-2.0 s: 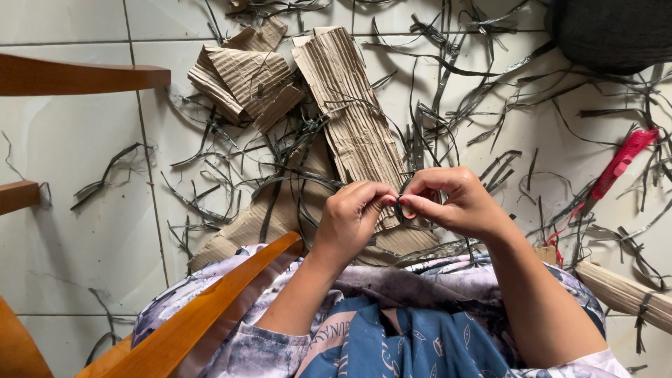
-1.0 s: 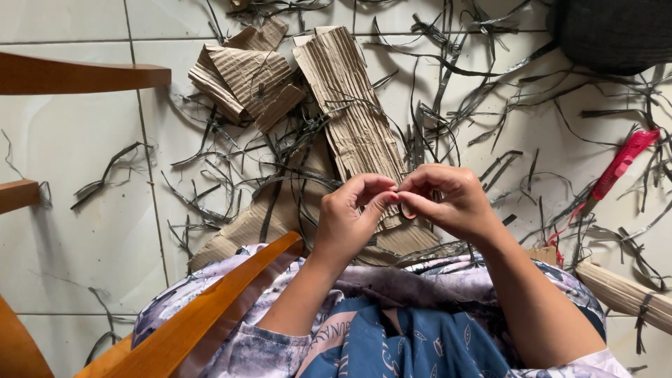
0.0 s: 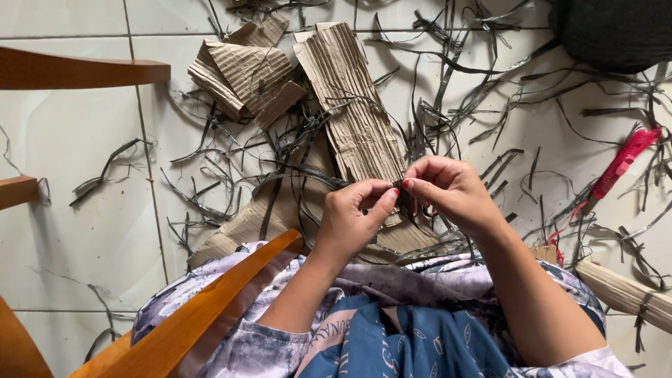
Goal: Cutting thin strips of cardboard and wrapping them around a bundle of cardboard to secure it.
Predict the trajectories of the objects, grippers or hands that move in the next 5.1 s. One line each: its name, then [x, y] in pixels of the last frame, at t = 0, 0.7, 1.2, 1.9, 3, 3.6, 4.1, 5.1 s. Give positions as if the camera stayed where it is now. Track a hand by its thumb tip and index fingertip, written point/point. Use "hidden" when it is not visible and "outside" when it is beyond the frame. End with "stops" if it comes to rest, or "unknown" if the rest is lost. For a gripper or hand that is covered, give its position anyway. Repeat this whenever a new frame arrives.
thin black plastic strip: [401, 193] [403, 207] [400, 197] [419, 180] [468, 115] hidden hidden hidden
wide black plastic strip: [310, 172] [310, 172] [310, 172] [310, 172] [310, 172] [310, 172] [336, 186] [390, 196]
left hand: [394, 194]/[393, 188] [393, 198]/[396, 198] [372, 176]/[384, 178] [402, 213]/[399, 216] [398, 260]/[397, 273] [415, 260]/[412, 205] [391, 319]/[393, 289] [391, 193]/[389, 191]
right hand: [402, 186]/[401, 185] [403, 195]/[402, 196] [432, 173]/[428, 173] [455, 145]/[449, 159] [501, 109]/[481, 126] [439, 178]/[447, 122] [379, 208]/[383, 194] [431, 263]/[428, 261]

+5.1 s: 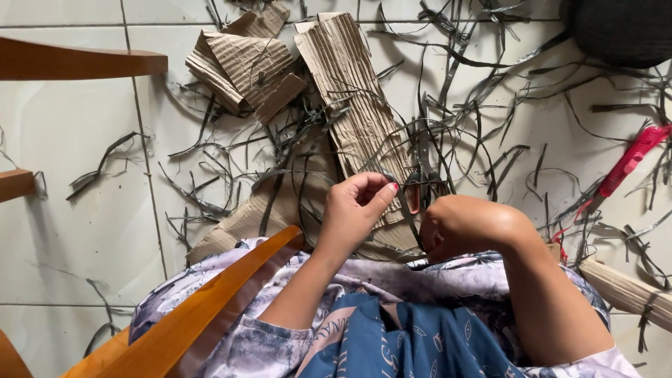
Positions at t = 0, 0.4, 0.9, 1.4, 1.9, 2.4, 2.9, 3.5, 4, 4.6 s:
wide black plastic strip: [399, 194] [397, 204] [395, 216] [392, 228] [402, 234] [412, 230] [408, 227] [389, 233] [379, 237] [395, 208]
left hand: [395, 189]/[392, 187] [400, 226]/[403, 197] [347, 185]/[326, 158] [396, 202]/[400, 191] [396, 183]/[399, 174] [394, 183]/[396, 176] [391, 181]/[389, 174] stops
right hand: [433, 260]/[430, 259] [444, 209]/[450, 190] [433, 200]/[436, 184] [405, 175]/[408, 190] [393, 225]/[409, 243] [401, 189]/[409, 214] [396, 176]/[396, 172] [398, 177]/[393, 174] [396, 180]/[391, 176] [403, 174]/[401, 172]

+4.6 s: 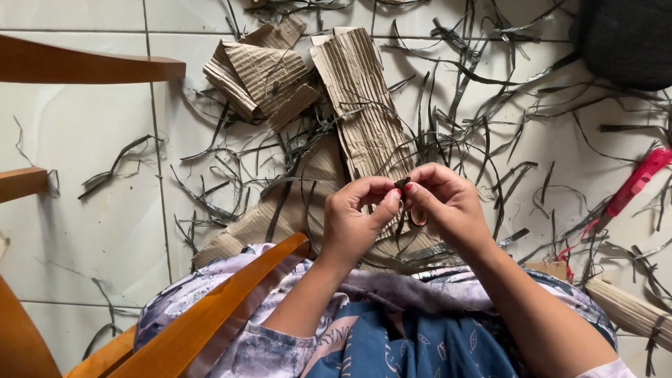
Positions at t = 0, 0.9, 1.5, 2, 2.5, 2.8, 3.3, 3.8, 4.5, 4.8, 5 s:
wide black plastic strip: [401, 220] [411, 227] [407, 223] [404, 218] [406, 215] [406, 218] [410, 218] [413, 213] [413, 219] stops
left hand: [398, 193]/[395, 189] [398, 194]/[407, 185] [406, 190]/[401, 176] [398, 188]/[395, 179] [407, 197]/[400, 172] [403, 190]/[400, 172] [411, 203]/[405, 184] [411, 200]/[400, 192] [400, 195]/[399, 185] [411, 199]/[402, 184] [403, 193]/[400, 187]
right hand: [410, 186]/[407, 184] [406, 192]/[403, 178] [416, 186]/[405, 190] [411, 184]/[407, 185] [414, 187]/[414, 184] [408, 196]/[411, 190] [417, 197]/[419, 190] [422, 186]/[429, 181] [414, 195]/[422, 163] [408, 196]/[416, 164] [403, 202]/[411, 168]

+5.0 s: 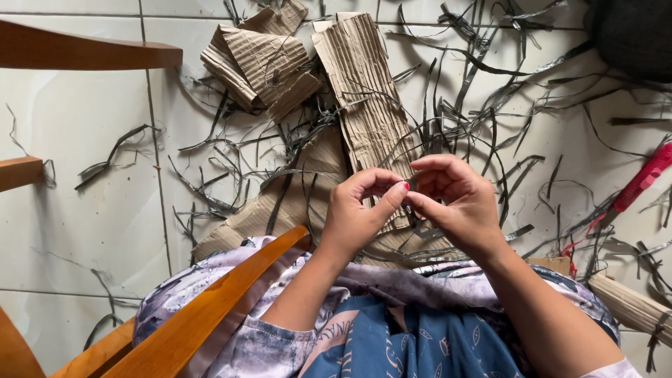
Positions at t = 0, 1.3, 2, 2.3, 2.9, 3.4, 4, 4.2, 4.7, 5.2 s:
wide black plastic strip: [410, 215] [407, 213] [432, 181] [408, 185] [435, 202] [501, 198] [442, 271] [421, 266] [409, 220] [431, 214]
left hand: [405, 189]/[402, 183] [384, 173]/[390, 177] [405, 226]/[407, 237] [378, 176]/[385, 182] [417, 238]/[417, 238] [406, 197]/[405, 177] [410, 204]/[396, 157] [410, 203]/[394, 154] [396, 187]/[386, 146] [392, 180]/[380, 144]
right hand: [404, 197]/[413, 163] [426, 189]/[428, 187] [466, 136]/[464, 141] [428, 184]/[426, 166] [445, 173]/[470, 109] [482, 153]/[483, 119] [472, 295]/[420, 217] [486, 299]/[427, 250] [411, 202]/[413, 191] [434, 179]/[435, 176]

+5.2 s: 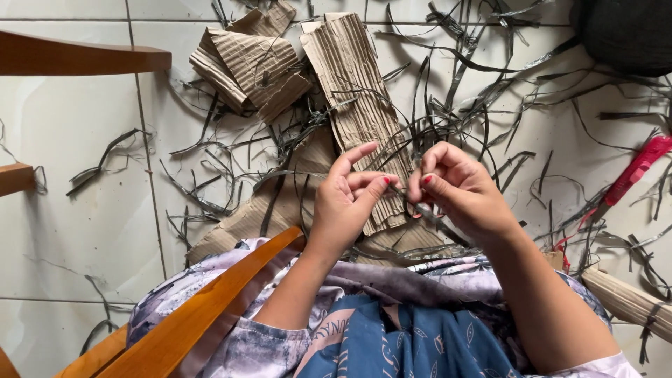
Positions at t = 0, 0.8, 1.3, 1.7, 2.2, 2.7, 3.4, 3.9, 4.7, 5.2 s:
wide black plastic strip: [422, 210] [436, 153] [344, 184] [332, 257] [485, 146] [379, 171] [384, 174] [383, 174] [393, 185] [396, 188]
left hand: [383, 178]/[371, 142] [391, 201]/[392, 205] [314, 147]/[334, 158] [335, 202]/[325, 227] [402, 199]/[396, 190] [388, 184]/[390, 182] [391, 190]/[387, 186] [389, 186]/[386, 180] [392, 183]/[388, 182] [393, 183]/[389, 185]
right hand: [424, 175]/[426, 172] [458, 136]/[455, 146] [413, 215]/[426, 215] [449, 167]/[457, 170] [454, 147]/[465, 113] [397, 183]/[402, 176] [404, 188]/[398, 199] [401, 196]/[398, 203] [400, 191]/[397, 198] [405, 187]/[406, 202]

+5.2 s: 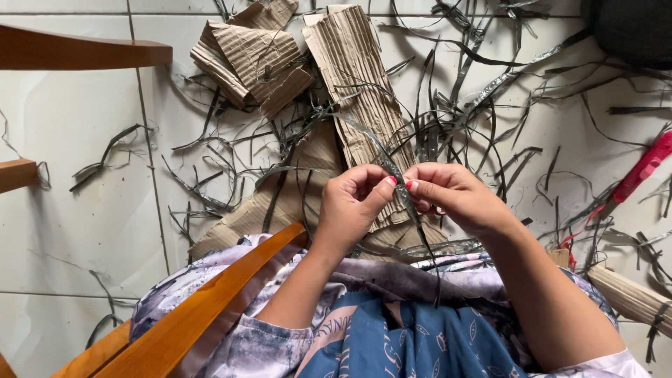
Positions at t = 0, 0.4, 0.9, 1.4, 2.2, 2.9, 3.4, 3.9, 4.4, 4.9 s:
wide black plastic strip: [400, 186] [403, 185] [403, 182] [399, 186] [401, 177] [402, 177] [394, 177] [400, 172] [425, 155] [399, 181]
left hand: [397, 181]/[393, 183] [399, 180]/[397, 180] [407, 190]/[395, 173] [394, 186]/[369, 150] [408, 199]/[377, 146] [406, 204]/[381, 148] [398, 181]/[393, 184] [403, 190]/[401, 194] [403, 209]/[408, 183] [384, 170]/[382, 166]
right hand: [409, 185]/[410, 200] [409, 183]/[410, 198] [410, 186]/[410, 192] [409, 189]/[411, 191] [413, 185]/[416, 194] [416, 183]/[415, 196] [412, 209]/[411, 211] [410, 182]/[408, 165] [417, 170]/[417, 163] [415, 197]/[410, 193]

